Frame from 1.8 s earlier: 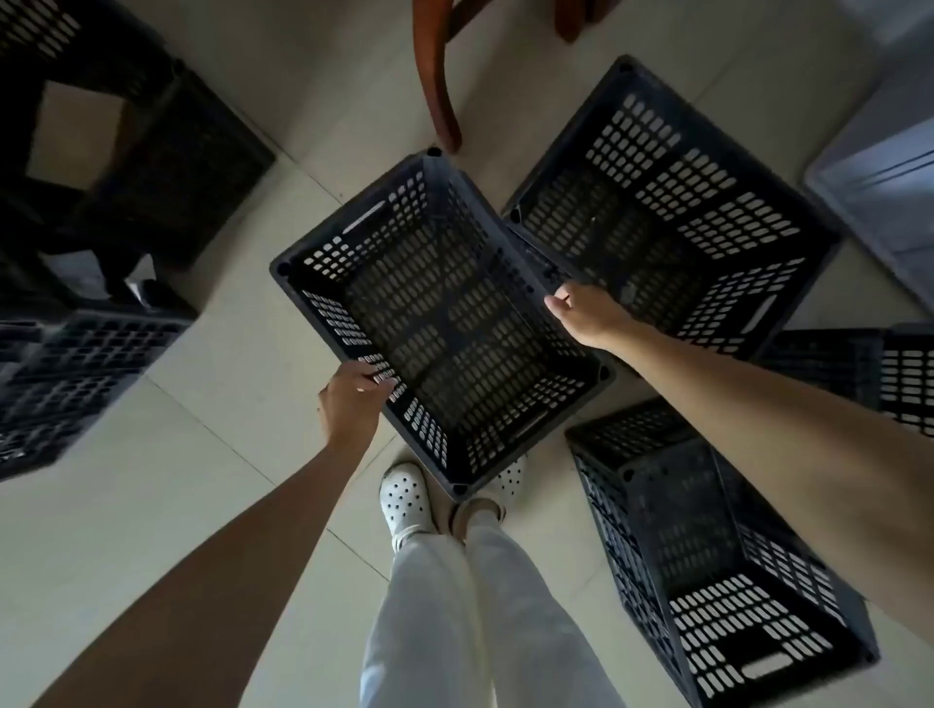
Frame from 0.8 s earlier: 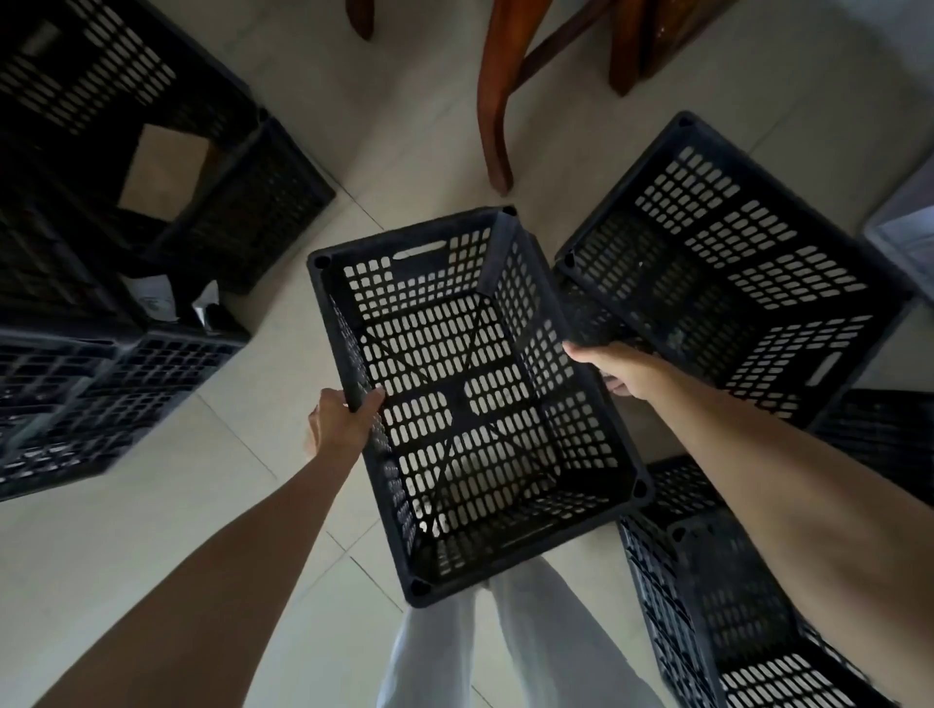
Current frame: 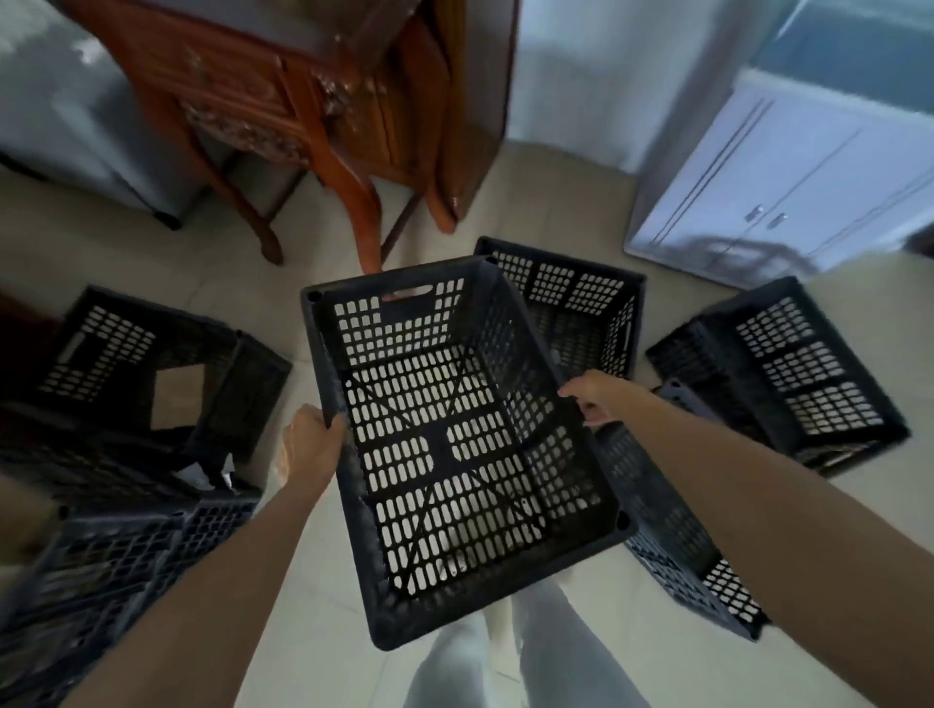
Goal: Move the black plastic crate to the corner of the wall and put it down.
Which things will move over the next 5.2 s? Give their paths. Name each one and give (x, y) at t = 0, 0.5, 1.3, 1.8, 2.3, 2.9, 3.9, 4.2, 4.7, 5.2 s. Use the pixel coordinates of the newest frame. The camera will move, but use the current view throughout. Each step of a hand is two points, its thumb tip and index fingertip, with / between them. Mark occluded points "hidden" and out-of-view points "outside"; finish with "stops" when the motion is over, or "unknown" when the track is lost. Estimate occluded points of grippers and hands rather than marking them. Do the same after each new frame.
black plastic crate: (455, 445) (555, 481) outside outside outside outside outside outside outside outside
left hand: (338, 416)/(328, 431) (459, 394)/(438, 406) outside outside outside outside outside outside outside outside
right hand: (561, 396)/(567, 395) (710, 506)/(721, 512) outside outside outside outside outside outside outside outside

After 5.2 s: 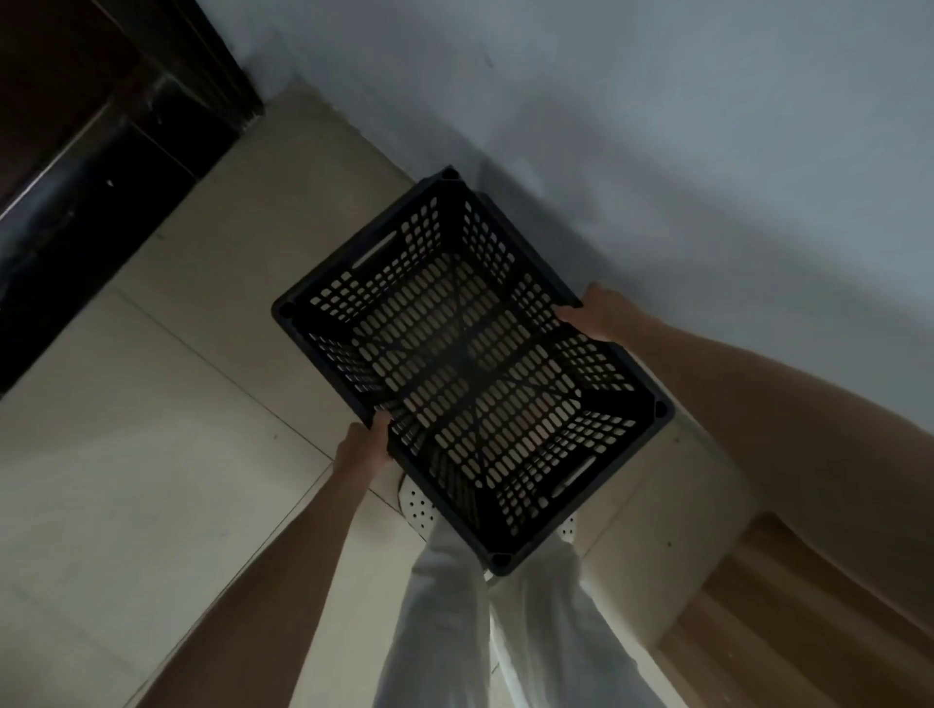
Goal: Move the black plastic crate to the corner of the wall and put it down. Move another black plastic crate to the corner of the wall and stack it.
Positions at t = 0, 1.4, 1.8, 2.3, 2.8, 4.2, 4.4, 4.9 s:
black plastic crate: (470, 368) (461, 396) stops
left hand: (387, 411)/(383, 435) (175, 659)/(156, 555) unknown
right hand: (553, 308)/(589, 291) (415, 542)/(392, 412) unknown

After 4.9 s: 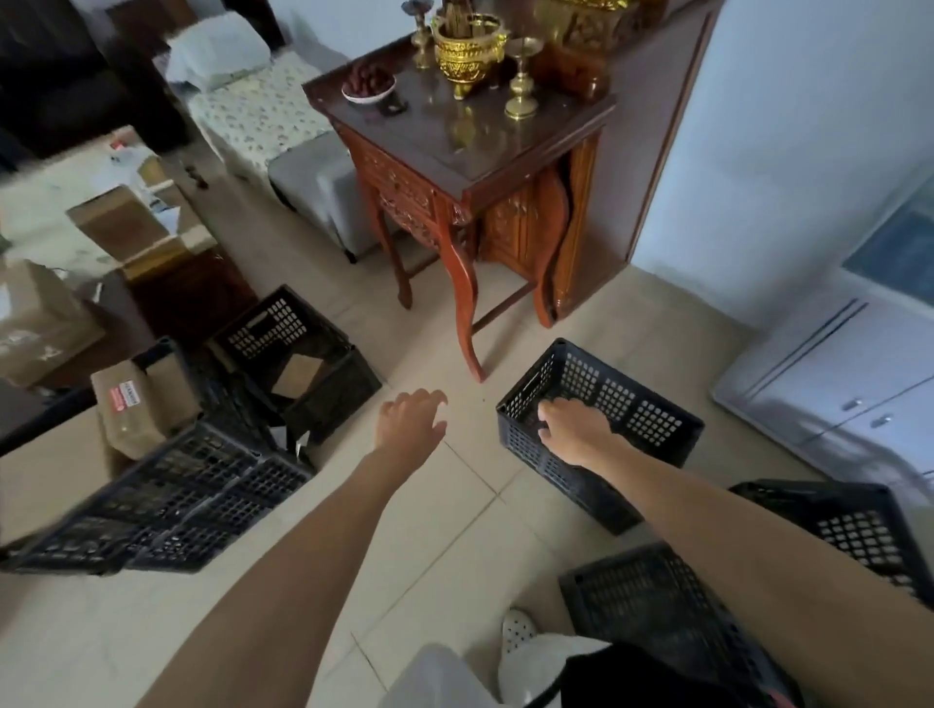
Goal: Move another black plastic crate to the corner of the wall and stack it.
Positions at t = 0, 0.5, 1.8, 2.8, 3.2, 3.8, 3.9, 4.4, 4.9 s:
black plastic crate: (601, 431) (601, 431) (601, 431) (586, 423) (584, 400) (558, 420) (547, 438) (472, 608) outside
left hand: (442, 418)/(442, 402) (521, 301)/(528, 298) (613, 367)/(627, 368) (616, 390)/(624, 377) (631, 367)/(639, 353) (632, 385)/(647, 381) (627, 401)/(649, 398) (588, 586)/(633, 583) outside
right hand: (540, 425)/(546, 416) (620, 367)/(627, 367) (587, 449)/(584, 458) (570, 453)/(553, 459) (570, 446)/(549, 442) (513, 499)/(493, 480) (492, 520)/(474, 501) outside outside

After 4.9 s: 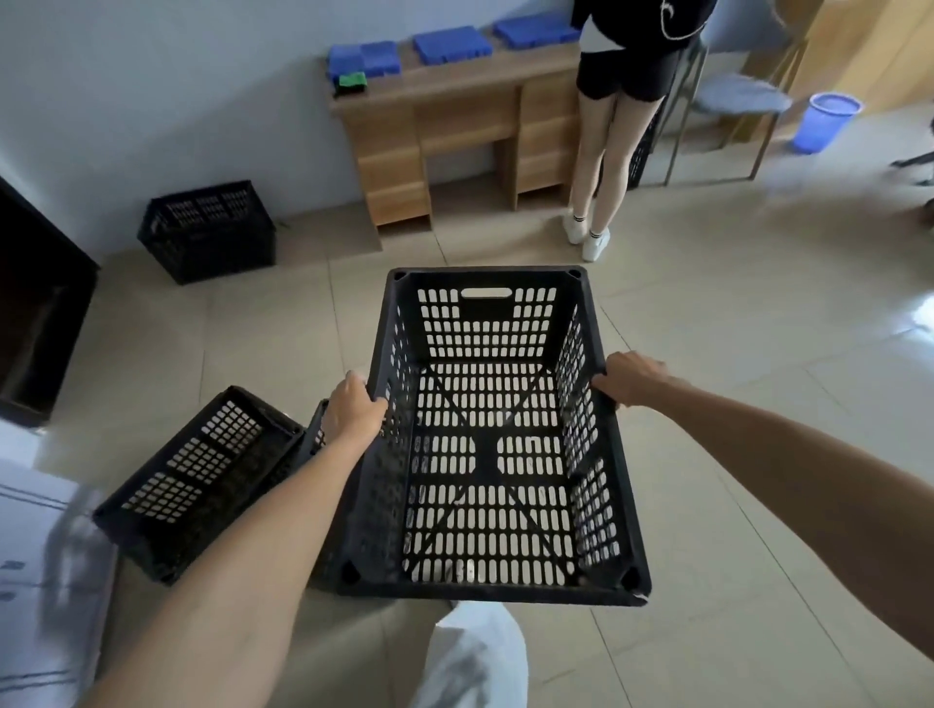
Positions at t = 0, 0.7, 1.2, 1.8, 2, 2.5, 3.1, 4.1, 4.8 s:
black plastic crate: (489, 441) (440, 264) (382, 203) (287, 171) (263, 157) (215, 128) (165, 125) (164, 152) (165, 156)
left hand: (378, 398)/(364, 389) (352, 247)/(345, 246) (302, 196)/(297, 195) (213, 160)/(205, 160) (191, 147)/(184, 148) (153, 120)/(149, 125) (106, 121)/(98, 121) (139, 167)/(133, 171) (146, 168)/(141, 173)
right hand: (595, 376)/(613, 392) (506, 209)/(517, 211) (430, 155)/(439, 156) (320, 124)/(323, 129) (295, 113)/(300, 118) (244, 92)/(248, 96) (198, 97)/(203, 101) (159, 123)/(170, 130) (159, 130)/(155, 132)

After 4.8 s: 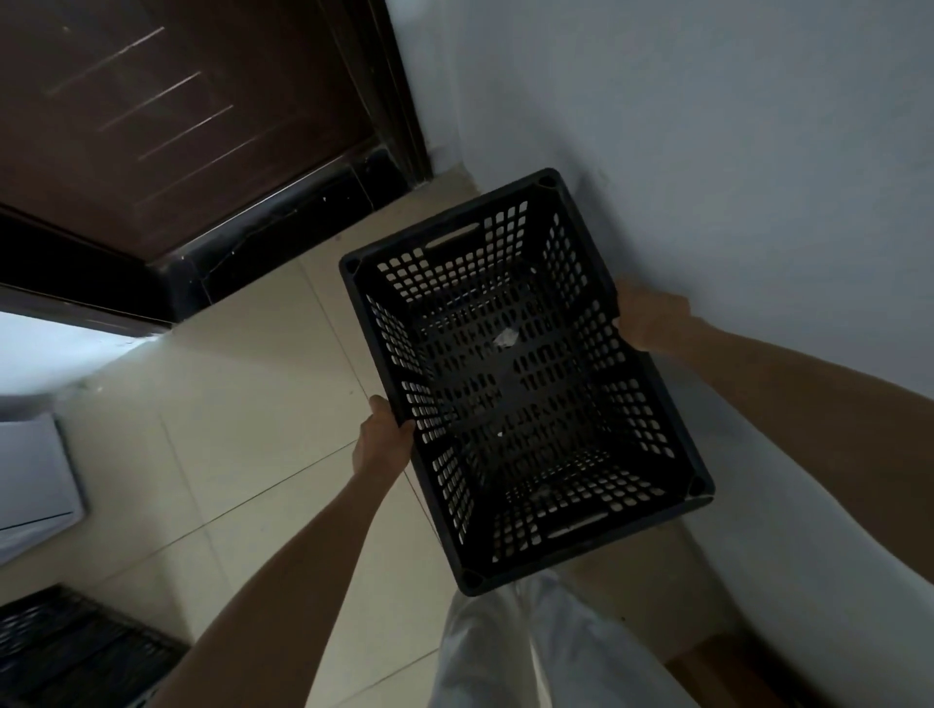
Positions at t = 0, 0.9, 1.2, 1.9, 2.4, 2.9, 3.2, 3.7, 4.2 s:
left hand: (407, 422)/(388, 415) (420, 447)/(402, 427) (509, 515)/(513, 495) (541, 582)/(546, 525) (454, 495)/(470, 458) (384, 324)/(381, 272) (406, 287)/(402, 220) (392, 306)/(410, 227) (394, 276)/(422, 220)
right hand: (615, 312)/(620, 280) (611, 376)/(627, 325) (582, 506)/(593, 467) (569, 514)/(575, 478) (580, 487)/(580, 469) (445, 363)/(454, 309) (435, 264)/(436, 196) (434, 265)/(426, 205) (487, 253)/(494, 192)

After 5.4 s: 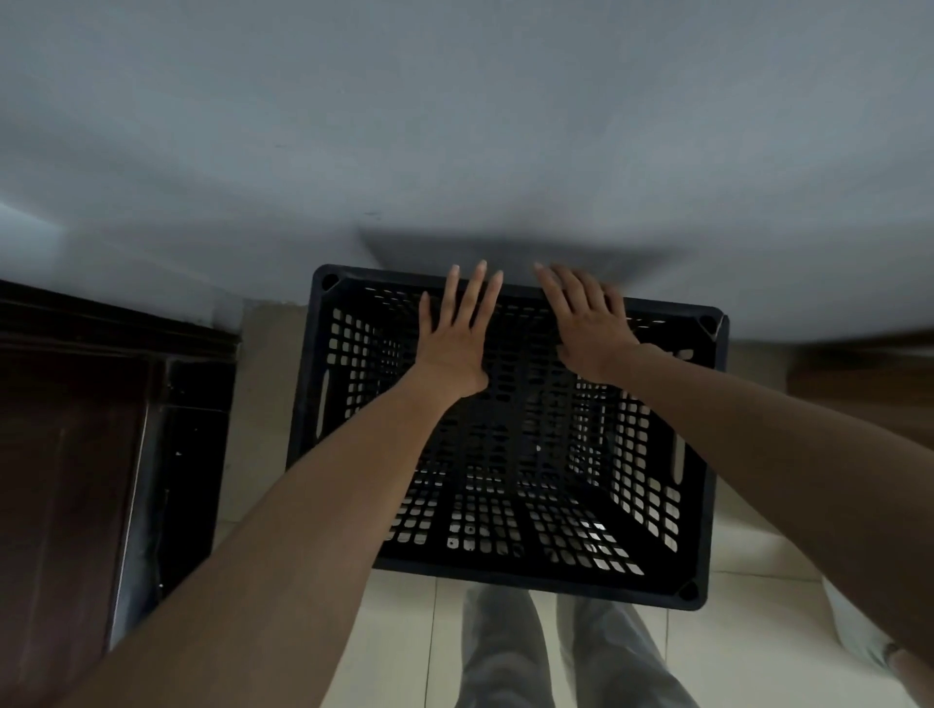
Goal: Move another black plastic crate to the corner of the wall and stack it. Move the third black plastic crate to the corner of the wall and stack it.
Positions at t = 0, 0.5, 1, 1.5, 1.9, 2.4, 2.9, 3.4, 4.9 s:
left hand: (479, 377)/(493, 275) (362, 431)/(364, 377) outside outside outside outside outside outside outside
right hand: (566, 347)/(545, 265) (503, 369)/(473, 310) (305, 622)/(278, 596) outside outside outside outside outside outside

